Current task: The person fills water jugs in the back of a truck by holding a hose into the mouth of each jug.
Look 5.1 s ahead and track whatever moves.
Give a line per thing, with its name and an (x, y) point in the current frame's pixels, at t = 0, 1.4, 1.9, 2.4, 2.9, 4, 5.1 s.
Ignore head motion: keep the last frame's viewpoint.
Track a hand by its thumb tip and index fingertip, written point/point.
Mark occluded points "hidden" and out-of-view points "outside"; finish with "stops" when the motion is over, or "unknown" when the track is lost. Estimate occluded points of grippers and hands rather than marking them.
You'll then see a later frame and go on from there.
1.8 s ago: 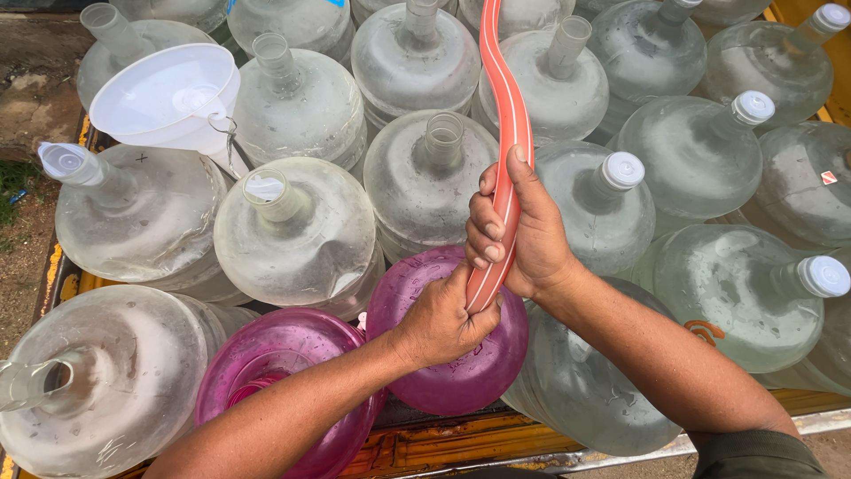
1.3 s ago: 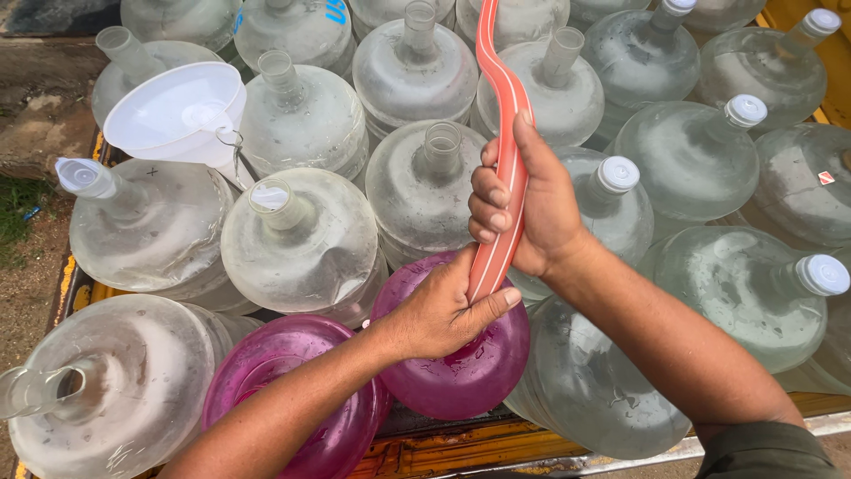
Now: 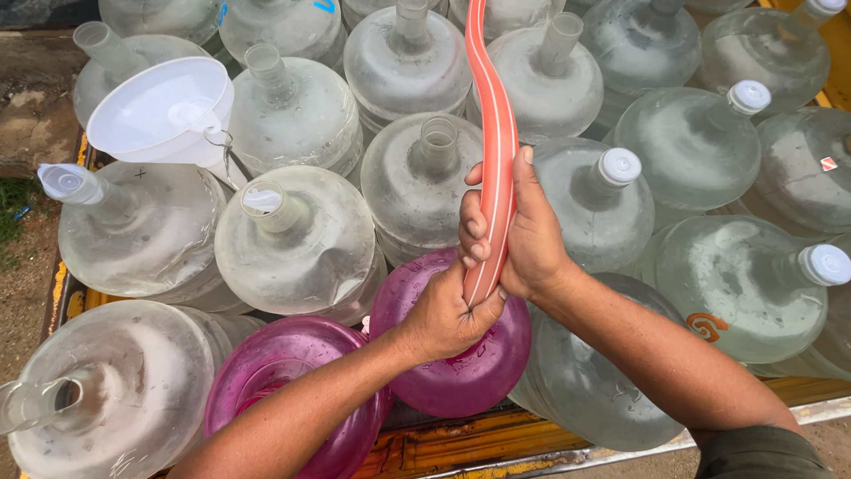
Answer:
red hose with white stripes: (500, 140) (783, 379) (499, 193) (225, 294) (298, 210) (494, 151) (510, 145)
left hand: (502, 296)/(491, 274) (710, 436)/(688, 415) (542, 381)/(528, 366) unknown
right hand: (538, 150)/(475, 180) (821, 402)/(801, 400) (524, 241)/(518, 248) (197, 366)/(223, 362) (307, 269)/(307, 273) (511, 177)/(472, 190) (545, 155)/(483, 182)

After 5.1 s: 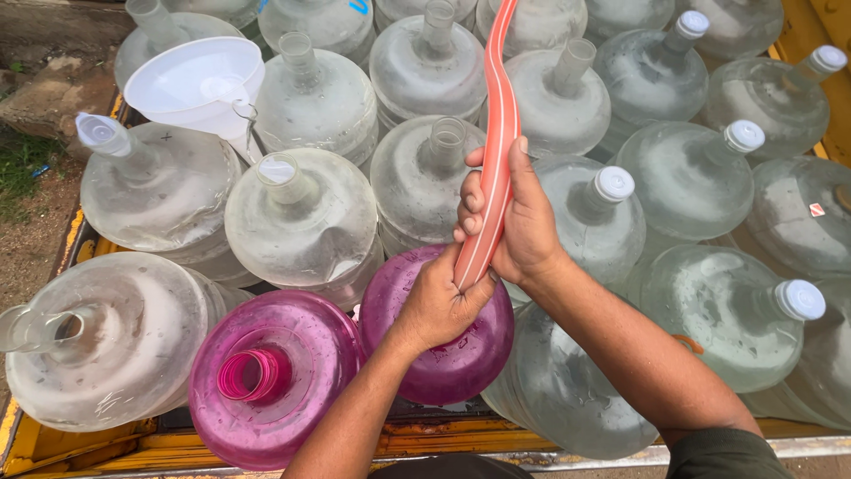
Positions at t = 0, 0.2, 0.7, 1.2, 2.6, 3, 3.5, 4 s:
red hose with white stripes: (503, 130) (505, 130) (505, 129) (504, 128) (500, 129) (511, 99) outside (488, 6)
left hand: (496, 275)/(486, 247) (497, 279)/(486, 249) (499, 277)/(489, 252) (498, 278)/(489, 253) (499, 277)/(491, 256) (506, 255)/(499, 239) (491, 94)/(485, 74) (473, 110)/(459, 93)
right hand: (531, 141)/(474, 162) (532, 140)/(475, 163) (530, 142)/(474, 163) (530, 141)/(474, 164) (525, 137)/(474, 162) (543, 98)/(484, 129) outside outside

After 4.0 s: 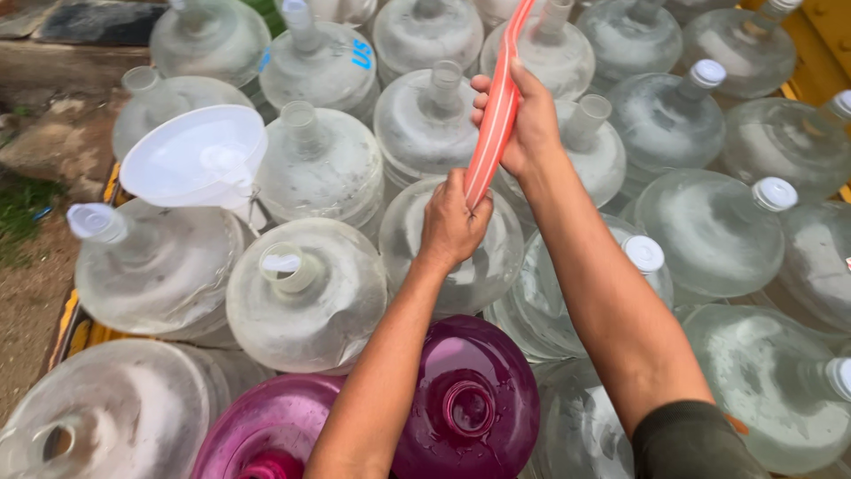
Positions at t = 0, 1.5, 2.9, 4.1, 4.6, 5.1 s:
red hose with white stripes: (504, 93) outside outside stops
left hand: (489, 195)/(473, 177) (490, 79)/(474, 74) (474, 72)/(460, 50) (475, 73)/(460, 59) stops
right hand: (509, 68)/(485, 84) outside outside stops

